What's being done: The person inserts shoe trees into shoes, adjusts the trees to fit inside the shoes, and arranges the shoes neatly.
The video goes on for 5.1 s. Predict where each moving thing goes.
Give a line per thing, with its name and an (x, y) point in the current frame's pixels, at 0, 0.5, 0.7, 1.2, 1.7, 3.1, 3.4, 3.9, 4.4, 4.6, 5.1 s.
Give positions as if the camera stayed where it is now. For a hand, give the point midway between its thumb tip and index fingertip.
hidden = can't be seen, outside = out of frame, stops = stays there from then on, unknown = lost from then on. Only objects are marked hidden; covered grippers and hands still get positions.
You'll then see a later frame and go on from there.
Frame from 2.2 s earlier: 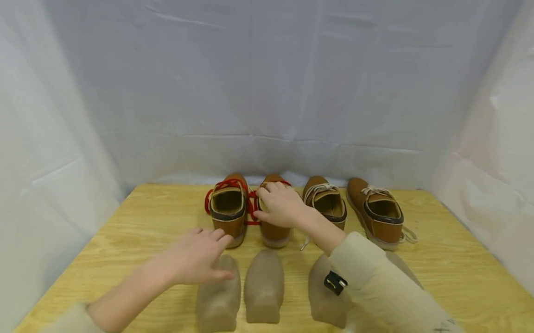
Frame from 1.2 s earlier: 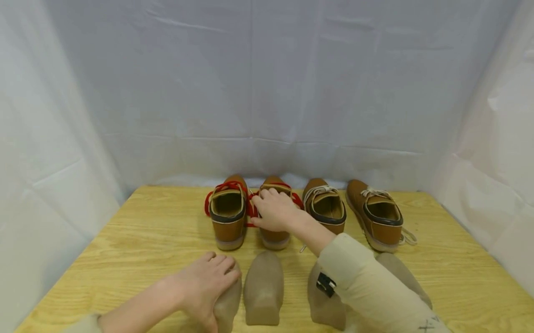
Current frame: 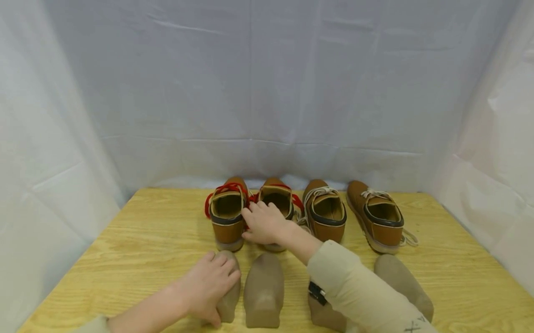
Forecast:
beige shoe tree: (225, 290) (225, 290) (225, 288) (224, 285) (224, 282) (214, 224) (216, 221) (220, 218) (224, 216) (226, 216) (229, 214)
left hand: (221, 298) (223, 296) (223, 298) (221, 294) (220, 289) (205, 229) (208, 225) (213, 218) (218, 216) stops

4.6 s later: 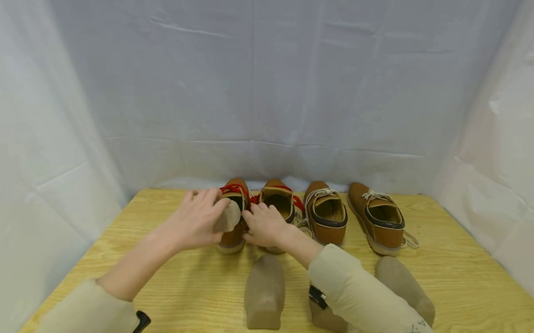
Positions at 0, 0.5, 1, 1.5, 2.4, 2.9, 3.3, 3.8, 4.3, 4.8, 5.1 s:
beige shoe tree: (228, 216) (230, 215) (233, 212) (235, 210) (237, 209) stops
left hand: (220, 216) (221, 214) (220, 210) (220, 206) (224, 204) (227, 202) (229, 202) stops

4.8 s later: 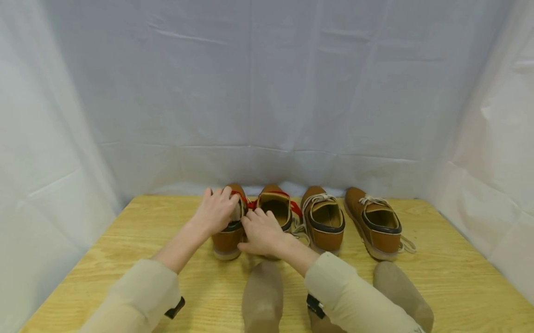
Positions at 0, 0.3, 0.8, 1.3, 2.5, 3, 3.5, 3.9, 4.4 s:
left hand: (228, 207) (228, 205) (228, 206) (229, 205) (228, 202) (229, 202) (230, 205) (234, 209) (242, 219)
right hand: (235, 231) (235, 231) (235, 230) (235, 230) (235, 231) (235, 231) (239, 230) (251, 228) (263, 221)

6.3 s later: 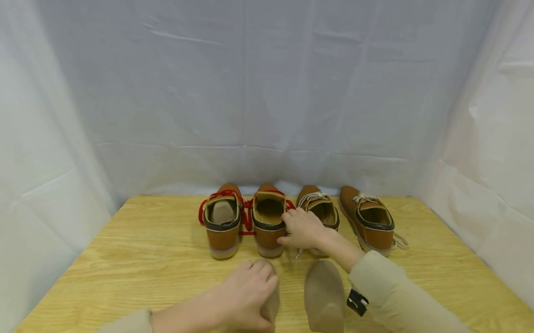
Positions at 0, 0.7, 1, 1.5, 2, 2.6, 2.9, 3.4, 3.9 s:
beige shoe tree: (265, 298) (264, 295) (265, 291) (265, 290) (263, 289) (265, 286) (267, 282) (269, 266) (268, 251)
left hand: (265, 301) (267, 310) (262, 305) (261, 303) (255, 299) (253, 298) (255, 295) (256, 277) (254, 261)

